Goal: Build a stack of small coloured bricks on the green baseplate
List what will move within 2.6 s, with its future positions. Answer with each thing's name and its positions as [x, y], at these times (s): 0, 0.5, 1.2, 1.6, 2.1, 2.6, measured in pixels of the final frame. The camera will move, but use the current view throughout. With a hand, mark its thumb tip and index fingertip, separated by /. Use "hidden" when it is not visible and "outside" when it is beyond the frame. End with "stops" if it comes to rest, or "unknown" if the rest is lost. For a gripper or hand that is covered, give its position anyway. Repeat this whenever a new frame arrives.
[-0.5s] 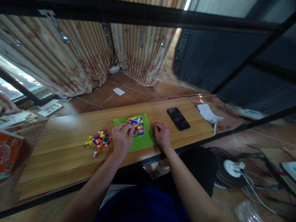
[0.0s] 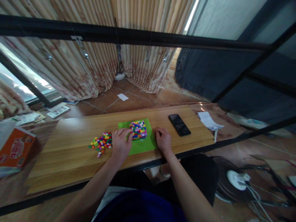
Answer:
small white brick: [110, 147] [110, 147] [116, 141] [130, 132] [131, 130] [132, 128]
left hand: [132, 134]/[133, 133] [107, 147]/[109, 146] [116, 141]/[117, 142] [130, 133]/[132, 133] [134, 131]/[136, 131] [132, 130]/[133, 128]

